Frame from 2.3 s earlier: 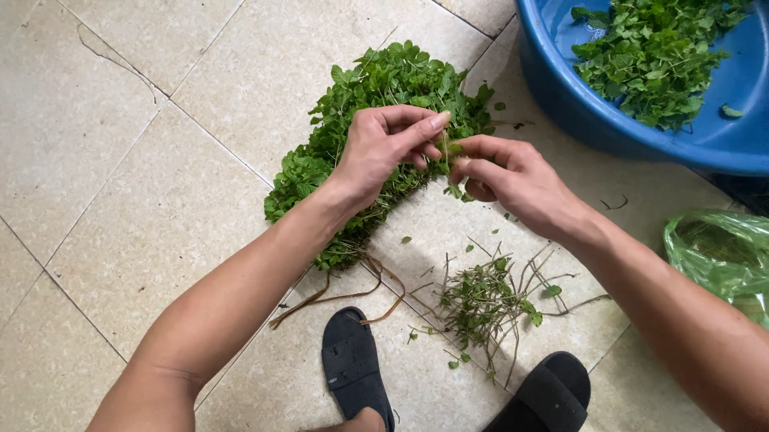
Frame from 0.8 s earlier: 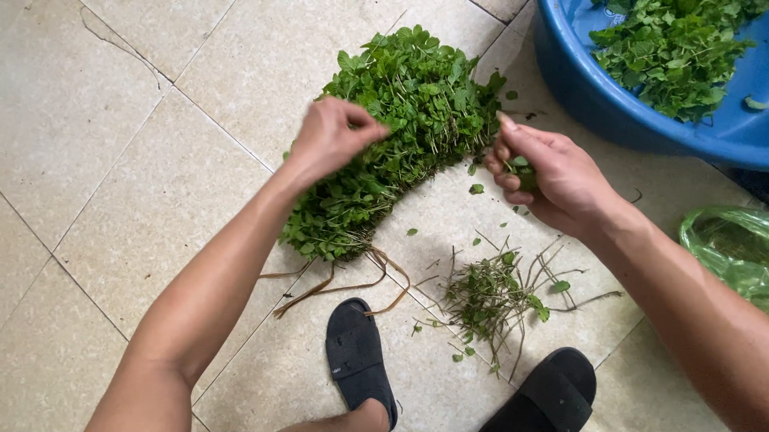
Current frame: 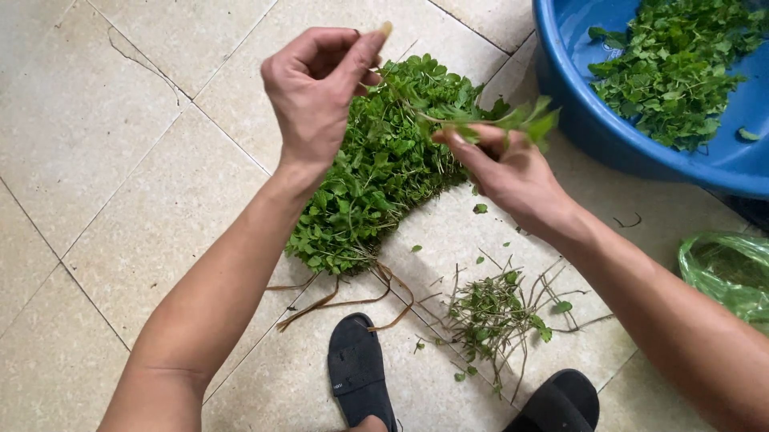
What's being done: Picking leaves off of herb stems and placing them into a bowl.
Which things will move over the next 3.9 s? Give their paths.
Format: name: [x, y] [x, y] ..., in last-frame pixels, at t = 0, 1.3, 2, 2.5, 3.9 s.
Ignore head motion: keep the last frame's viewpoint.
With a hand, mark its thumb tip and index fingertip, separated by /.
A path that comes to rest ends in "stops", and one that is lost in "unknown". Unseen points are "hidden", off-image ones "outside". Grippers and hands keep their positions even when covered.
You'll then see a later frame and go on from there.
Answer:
long leafy herb sprig: [463, 121] [461, 165] [445, 139] [443, 171] [455, 143]
left hand: [372, 38]/[369, 43] [452, 118]/[455, 127] [433, 95]/[435, 100] [441, 104]/[450, 102] [450, 119]/[446, 115]
right hand: [460, 139]/[438, 147] [453, 154]/[446, 164] [509, 107]/[494, 131] [447, 176]/[433, 175] [462, 145]/[453, 155]

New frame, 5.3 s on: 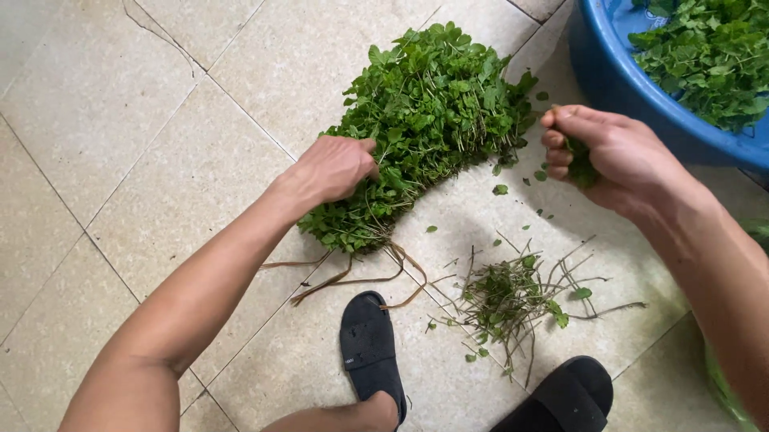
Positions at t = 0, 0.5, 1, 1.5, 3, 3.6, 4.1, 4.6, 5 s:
leafy herb sprig: hidden [425, 108] [478, 107] hidden hidden hidden hidden hidden hidden
herb sprig with pale curved stem: hidden hidden hidden hidden [451, 117] [462, 105] [464, 92] [440, 55] [477, 38]
handful of plucked herb leaves: [579, 162] [551, 173] [519, 119] hidden [503, 131] [505, 142] [507, 151] [596, 128] [414, 219]
left hand: [351, 159]/[360, 176] [414, 125]/[418, 117] [466, 135]/[470, 128] [440, 126]/[442, 125] [448, 94]/[438, 87] [455, 95]/[458, 82] [443, 81]/[448, 70] [461, 69]/[472, 56] [501, 42]/[506, 43]
right hand: [561, 110]/[547, 123] [518, 124]/[491, 129] [479, 112]/[462, 94] [500, 136]/[503, 158] [467, 119]/[462, 99] [494, 111]/[482, 118] [485, 125]/[475, 130] [587, 74]/[581, 99] [362, 216]/[350, 203]

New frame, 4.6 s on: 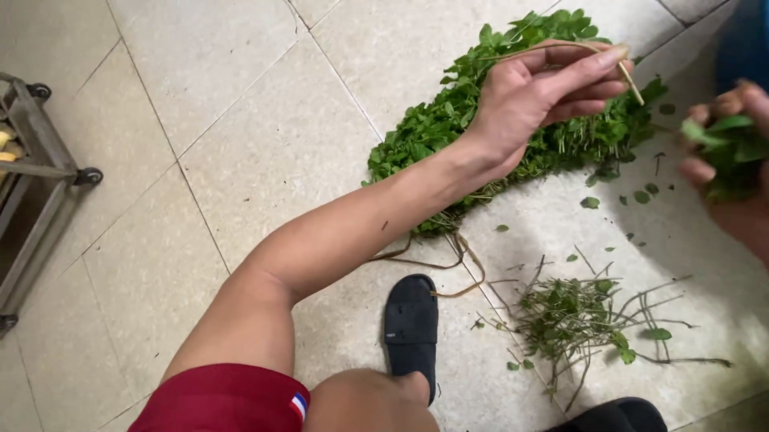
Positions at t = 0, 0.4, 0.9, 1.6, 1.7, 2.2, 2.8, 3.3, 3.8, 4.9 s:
herb sprig with pale curved stem: [579, 46] [611, 37] hidden hidden hidden hidden hidden hidden hidden hidden
handful of plucked herb leaves: [731, 154] [520, 206] [562, 284] hidden hidden hidden hidden hidden hidden [649, 146]
left hand: [603, 62]/[613, 52] [640, 45]/[643, 47] [576, 221]/[575, 228] [544, 134]/[533, 140] [554, 134]/[546, 133] [590, 85]/[587, 93] [546, 141]/[543, 145] [548, 153]/[561, 142] [578, 54]/[570, 65] [503, 212]/[510, 194]
right hand: [737, 92]/[721, 119] [466, 192]/[456, 177] [516, 292]/[513, 284] [567, 246]/[563, 232] [569, 241]/[564, 228] [616, 93]/[585, 107] [646, 123]/[626, 137] [642, 129]/[614, 129] [633, 107]/[605, 105] [646, 98]/[634, 127]

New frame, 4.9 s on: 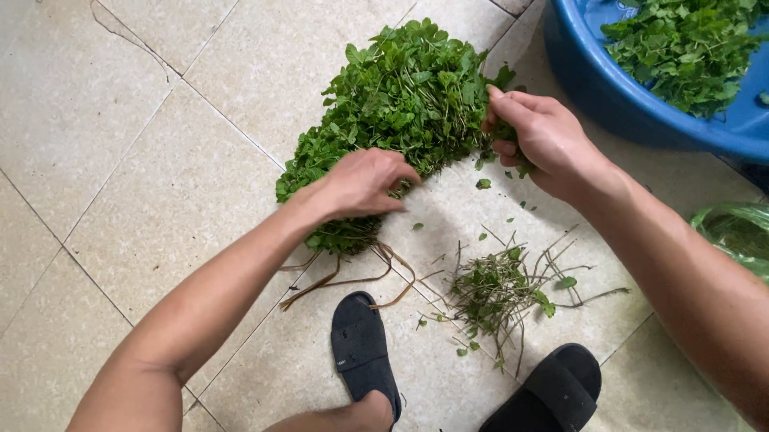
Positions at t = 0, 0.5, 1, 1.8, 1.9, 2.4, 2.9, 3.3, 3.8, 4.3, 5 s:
small herb sprig: hidden [434, 132] [453, 201] hidden hidden hidden hidden hidden hidden hidden hidden
herb sprig with long dark stem: hidden hidden hidden [383, 79] [390, 72] [443, 95] [477, 87] [479, 90] [441, 99] [447, 95] [464, 95]
handful of plucked herb leaves: [507, 136] [510, 143] [513, 149] [512, 165] [507, 162] [488, 110] [513, 113] [516, 112] outside hidden hidden
left hand: [412, 219]/[416, 199] [426, 109]/[422, 110] [465, 201]/[469, 192] [384, 57]/[377, 66] [390, 45]/[384, 58] [428, 72]/[430, 72] [469, 70]/[468, 67] [474, 72]/[473, 68] [448, 57]/[440, 60] [439, 51]/[434, 59] [463, 75]/[459, 59]
right hand: [492, 95]/[491, 121] [444, 129]/[430, 133] [496, 111]/[486, 129] [483, 121]/[474, 137] [475, 116]/[465, 131] [438, 109]/[451, 76] [471, 105]/[475, 96] [481, 108]/[475, 104] outside [455, 109]/[453, 106] [484, 95]/[470, 105]

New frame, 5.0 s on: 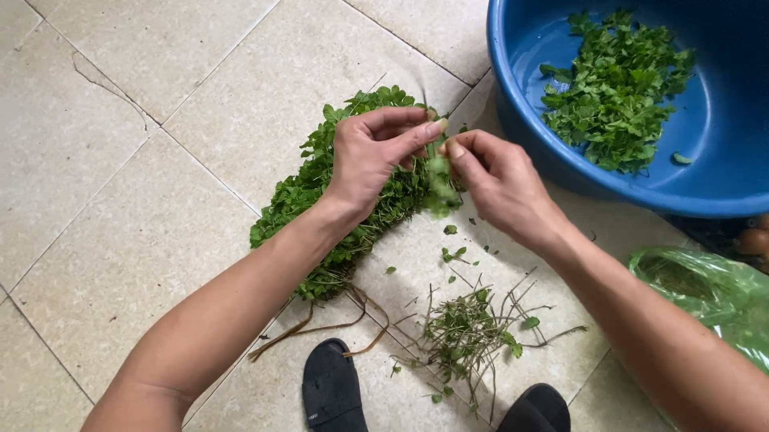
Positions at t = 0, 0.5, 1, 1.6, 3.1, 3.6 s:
herb sprig with long dark stem: [434, 146] [438, 137] [435, 143] [454, 263] hidden hidden
left hand: [433, 130]/[428, 117] [435, 132]/[431, 121] [427, 120]/[421, 115] [443, 253]/[447, 241] [447, 179]/[454, 165] [440, 177]/[440, 178]
right hand: [451, 147]/[439, 155] [442, 158]/[439, 160] [451, 151]/[430, 165] [507, 124]/[498, 146] [452, 146]/[438, 146] [454, 174]/[459, 168]

